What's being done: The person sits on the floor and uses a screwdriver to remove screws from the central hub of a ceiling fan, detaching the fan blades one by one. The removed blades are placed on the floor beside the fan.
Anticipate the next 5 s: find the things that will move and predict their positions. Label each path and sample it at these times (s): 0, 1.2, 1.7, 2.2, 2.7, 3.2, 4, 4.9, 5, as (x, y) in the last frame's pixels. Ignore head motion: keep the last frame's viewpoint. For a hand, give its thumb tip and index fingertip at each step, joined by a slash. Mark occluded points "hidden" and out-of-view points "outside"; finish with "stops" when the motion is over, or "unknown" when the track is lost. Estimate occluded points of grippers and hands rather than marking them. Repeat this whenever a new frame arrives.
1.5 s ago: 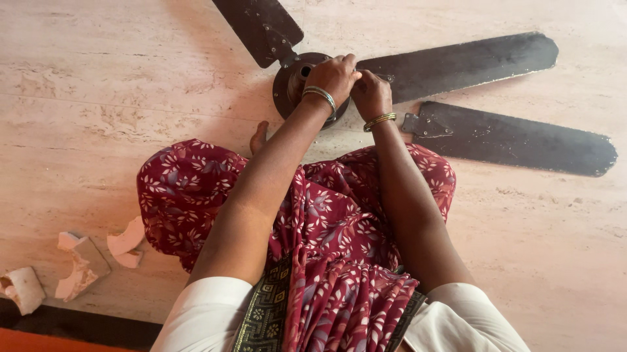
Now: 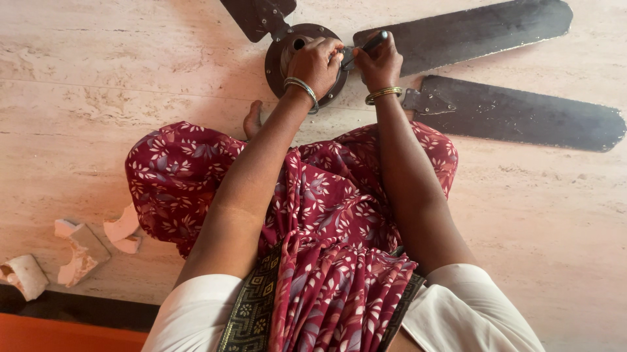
black-handled screwdriver: (366, 46) hidden (364, 50) (354, 48) (374, 38) (369, 43) hidden (361, 48) (360, 47)
left hand: (341, 55)/(340, 48) (364, 42)/(370, 40) (359, 39)/(366, 30) (357, 42)/(342, 28) (367, 37)/(357, 30) (353, 45)/(347, 40) (360, 45)/(370, 41) (360, 46)/(363, 32) (362, 44)/(359, 32)
right hand: (355, 49)/(370, 43) (362, 47)/(366, 46) (358, 49)/(364, 47) (348, 58)/(353, 45) (359, 47)/(366, 44) (361, 53)/(363, 43) (361, 52)/(364, 51) stops

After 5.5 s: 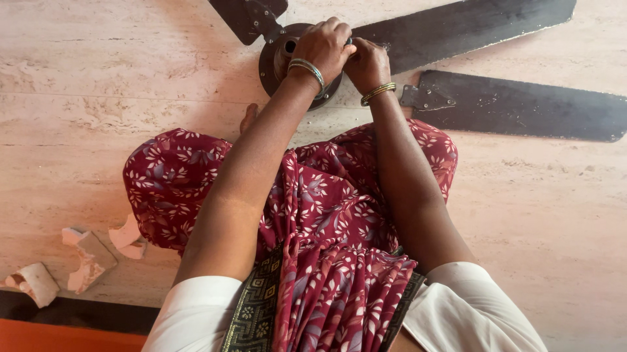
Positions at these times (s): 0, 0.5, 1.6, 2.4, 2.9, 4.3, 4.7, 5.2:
black-handled screwdriver: (349, 43) (347, 43) (344, 43) (345, 45) (341, 45) (322, 53) (317, 60) (310, 65)
left hand: (353, 47)/(346, 34) (354, 49)/(342, 33) (355, 48)/(342, 34) (353, 48)/(346, 31) (356, 52)/(338, 39) (337, 55)/(323, 47) (334, 63)/(320, 56) (325, 67)/(312, 62)
right hand: (348, 51)/(352, 51) (345, 53)/(349, 48) (343, 55)/(347, 49) (342, 55)/(347, 49) (340, 57)/(346, 48) (340, 67)/(344, 54) (342, 63)/(341, 63) (355, 95)/(357, 93)

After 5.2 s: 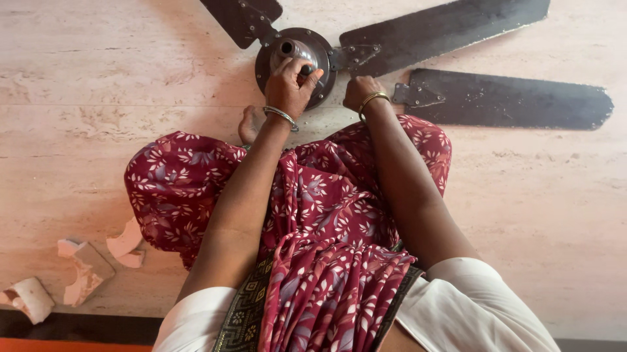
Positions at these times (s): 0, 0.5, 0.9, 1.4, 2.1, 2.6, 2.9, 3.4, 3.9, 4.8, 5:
black-handled screwdriver: (308, 69) (302, 76) (317, 83) (372, 53) (374, 46) (372, 46) (372, 46) (359, 37) stops
left hand: (322, 71)/(309, 66) (317, 75)/(306, 70) (328, 81)/(319, 73) (303, 93)/(282, 66) (304, 116)/(273, 84) (299, 113)/(271, 82) (300, 113)/(272, 82) (302, 114)/(273, 81) (298, 115)/(272, 82) (293, 114)/(272, 80) (282, 99)/(264, 74)
right hand: (351, 98)/(354, 96) (370, 96)/(372, 94) (324, 102)/(324, 83) (362, 53)/(364, 48) (368, 52)/(374, 39) (367, 51)/(374, 39) (366, 50)/(372, 38) (351, 42)/(357, 30) stops

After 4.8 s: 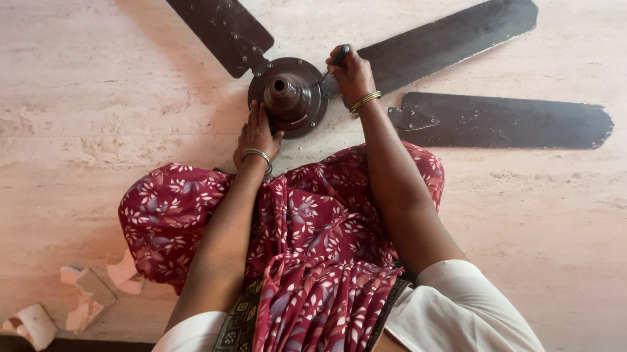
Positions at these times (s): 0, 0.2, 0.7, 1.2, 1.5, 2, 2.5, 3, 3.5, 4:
black-handled screwdriver: (336, 61) (337, 62) hidden hidden hidden hidden (326, 75) (328, 75) (332, 68) (333, 69)
left hand: (281, 134)/(260, 103) (269, 120)/(251, 98) (345, 50)/(330, 41) (337, 57)/(323, 54) (329, 60)/(320, 56) (322, 65)/(324, 57) (319, 70)/(320, 62) (327, 74)/(325, 67) (340, 72)/(324, 64) (339, 71)/(325, 64)
right hand: (331, 68)/(334, 54) (331, 68)/(335, 54) (329, 66)/(328, 62) (326, 69)/(330, 62) (326, 69)/(327, 62) (326, 72)/(326, 64) (325, 81)/(325, 75) (326, 79)/(328, 79) (325, 80)/(326, 75) (328, 77)/(331, 74)

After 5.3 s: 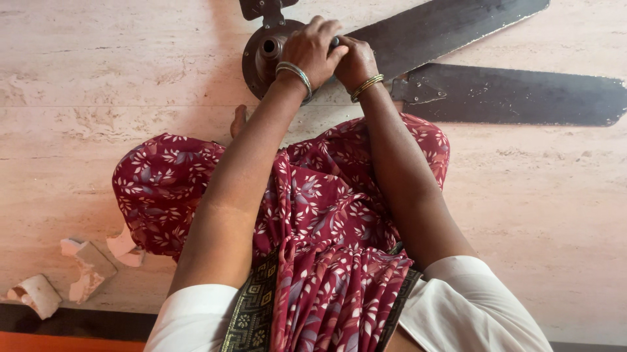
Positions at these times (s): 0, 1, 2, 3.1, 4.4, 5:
black-handled screwdriver: (334, 43) (325, 42) (332, 41) (321, 41) stops
left hand: (343, 48)/(334, 33) (336, 47)/(322, 39) (331, 43)/(337, 30) (332, 41)/(312, 39) (329, 46)/(321, 33) (330, 49)/(314, 41)

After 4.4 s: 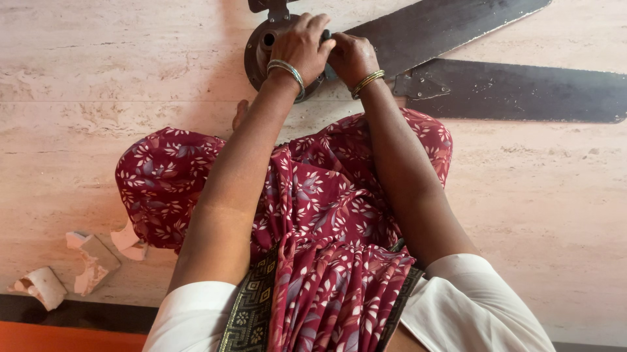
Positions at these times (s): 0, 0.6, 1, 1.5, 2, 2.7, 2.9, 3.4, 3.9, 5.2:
left hand: (331, 42)/(323, 29) (332, 45)/(316, 38) (334, 45)/(316, 39) (334, 46)/(316, 42) (338, 45)/(323, 40) (332, 43)/(332, 28) (332, 43)/(331, 28) (331, 43)/(332, 28) (332, 42)/(333, 27) (331, 40)/(314, 32)
right hand: (329, 48)/(332, 47) (325, 51)/(330, 46) (325, 50)/(329, 43) (326, 51)/(330, 45) (330, 47)/(333, 45) (331, 45)/(334, 39) (331, 45)/(335, 39) (328, 45)/(333, 37) (330, 43)/(332, 33) (327, 46)/(330, 42)

